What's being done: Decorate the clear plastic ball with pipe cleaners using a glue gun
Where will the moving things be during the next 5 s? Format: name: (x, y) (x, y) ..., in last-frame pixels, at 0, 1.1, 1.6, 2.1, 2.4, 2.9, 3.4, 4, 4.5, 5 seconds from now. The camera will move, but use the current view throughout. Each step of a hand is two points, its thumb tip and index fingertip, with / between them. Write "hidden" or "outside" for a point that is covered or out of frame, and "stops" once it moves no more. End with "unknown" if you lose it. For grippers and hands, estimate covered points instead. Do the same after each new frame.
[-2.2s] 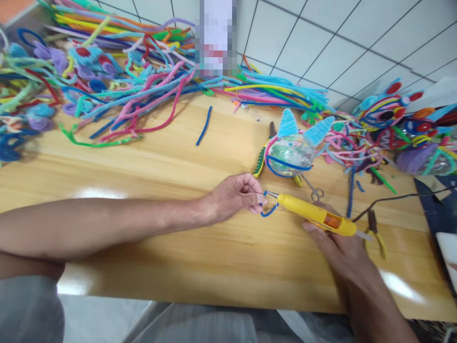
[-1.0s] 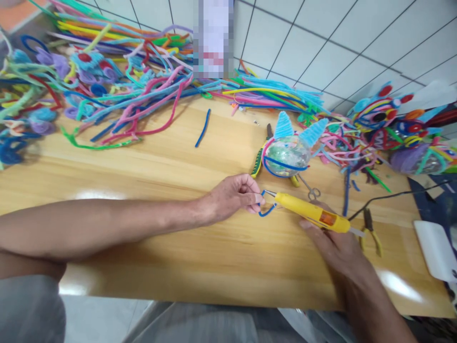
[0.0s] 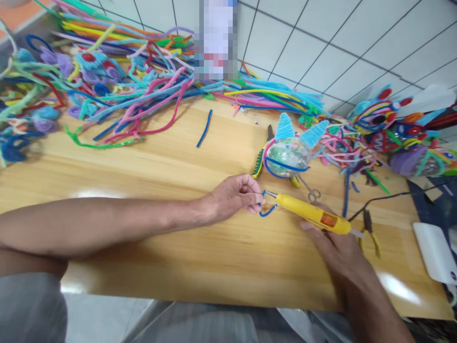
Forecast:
yellow hot glue gun: (313, 213) (354, 218) outside (429, 217) stops
short dark blue pipe cleaner: (264, 215) (265, 216) (269, 214) (270, 215) (277, 216) (270, 210) (268, 210) (266, 212) (266, 213) (272, 212)
left hand: (270, 202)/(258, 195) (273, 204)/(260, 196) (281, 204)/(261, 199) (279, 202)/(261, 198) (279, 200)/(265, 195) (274, 197)/(263, 195) (270, 198)/(263, 192) (270, 202)/(265, 197) (271, 202)/(262, 205) (267, 199)/(260, 203)
right hand: (302, 220)/(302, 223) (332, 225)/(321, 217) (445, 214)/(425, 217) (421, 225)/(424, 227) (310, 216)/(305, 212) (276, 197)/(279, 196) (271, 198)/(271, 198) (269, 198)/(268, 199) (267, 201)/(265, 204) (272, 197)/(271, 195)

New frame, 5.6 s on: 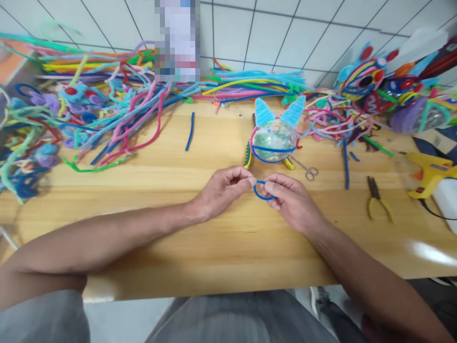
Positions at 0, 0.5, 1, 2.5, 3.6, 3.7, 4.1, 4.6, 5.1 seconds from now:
short dark blue pipe cleaner: (264, 191) (262, 180) (263, 182) (260, 181) (265, 188) (265, 188) (265, 190) (267, 197) (268, 197)
left hand: (260, 181)/(252, 188) (253, 171)/(246, 180) (256, 173)/(247, 182) (253, 172)/(245, 179) (261, 181)/(251, 188) (259, 178)/(251, 189) (256, 174)/(250, 186) (264, 189)/(254, 194) (264, 190)/(255, 197)
right hand: (262, 183)/(263, 189) (259, 188)/(258, 168) (260, 188)/(257, 165) (268, 178)/(261, 185) (263, 184)/(264, 189) (264, 184)/(265, 191) (264, 185)/(267, 194) stops

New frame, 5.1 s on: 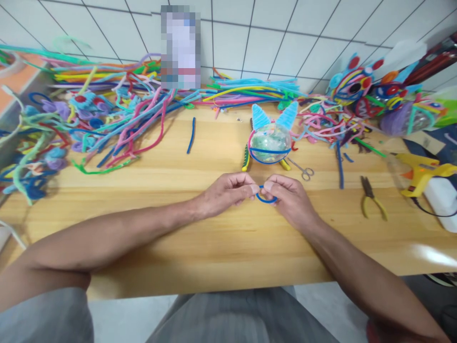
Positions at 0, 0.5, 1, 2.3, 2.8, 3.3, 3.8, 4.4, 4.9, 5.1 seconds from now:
short dark blue pipe cleaner: (266, 195) (264, 188) (263, 184) (244, 193) stops
short dark blue pipe cleaner: (192, 135) (192, 135) (192, 135) (196, 133) hidden hidden (454, 277) (354, 218) (343, 244) (334, 217)
left hand: (262, 188)/(254, 196) (259, 181)/(248, 190) (258, 179)/(249, 187) (190, 139)/(184, 141) unknown
right hand: (262, 184)/(266, 194) (267, 179)/(268, 186) (271, 176)/(270, 185) (347, 195)/(303, 192) unknown

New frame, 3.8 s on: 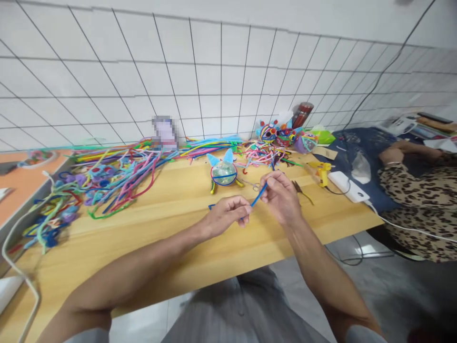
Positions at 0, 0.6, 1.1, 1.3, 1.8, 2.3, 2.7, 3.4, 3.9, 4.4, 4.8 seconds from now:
short dark blue pipe cleaner: (258, 195) (242, 188) (251, 205) (248, 196) (240, 192) (230, 189) (228, 189) (230, 191) (232, 188) (234, 189) (236, 189)
yellow-handled pliers: (301, 191) (301, 191) (301, 191) (300, 192) (274, 194) (260, 196) (257, 197) (255, 197) (253, 196) (254, 197) (257, 197)
left hand: (255, 207)/(248, 212) (235, 200)/(239, 197) (257, 199)/(253, 205) (254, 197)/(252, 204) (246, 195)/(250, 203) (242, 190)/(248, 197) (243, 191)/(243, 202) (244, 192)/(248, 202) (243, 191)/(243, 203) (245, 193)/(241, 204) (245, 192)/(248, 201)
right hand: (265, 178)/(268, 180) (242, 182)/(246, 187) (280, 190)/(288, 183) (296, 195)/(304, 191) (285, 185)/(270, 200) (259, 205)/(256, 193) (256, 205)/(255, 194) (259, 203)/(253, 203) (258, 199)/(252, 203) (258, 204)/(254, 206) (262, 203)/(258, 202)

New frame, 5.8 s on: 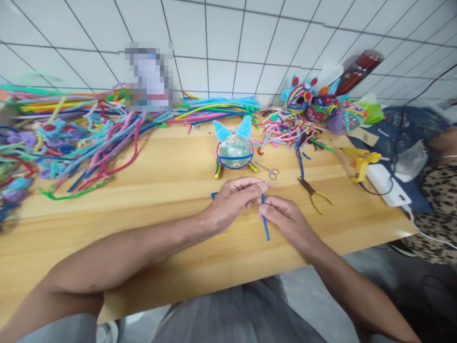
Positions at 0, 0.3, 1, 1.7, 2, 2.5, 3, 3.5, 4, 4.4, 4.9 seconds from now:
short dark blue pipe cleaner: (264, 215) (273, 215) (264, 186) (286, 204) (276, 213) (271, 204) (290, 187) (289, 185) (284, 199) (277, 200) (278, 197)
left hand: (270, 185)/(272, 193) (267, 177)/(270, 187) (256, 166)/(256, 173) (271, 197)/(271, 192) (275, 194)/(268, 195) (267, 182)/(261, 185) (272, 200)/(265, 203) (267, 178)/(262, 184) (274, 185)/(267, 190) (270, 186)/(259, 185) (270, 184)/(261, 185)
right hand: (258, 206)/(264, 220) (267, 204)/(272, 221) (273, 200)/(276, 212) (284, 188)/(285, 192) (268, 198)/(269, 205) (267, 194)/(269, 199) (304, 182)/(301, 182) (312, 182)/(303, 184) (306, 184)/(299, 186) (290, 185)/(292, 182) (290, 183)/(293, 182)

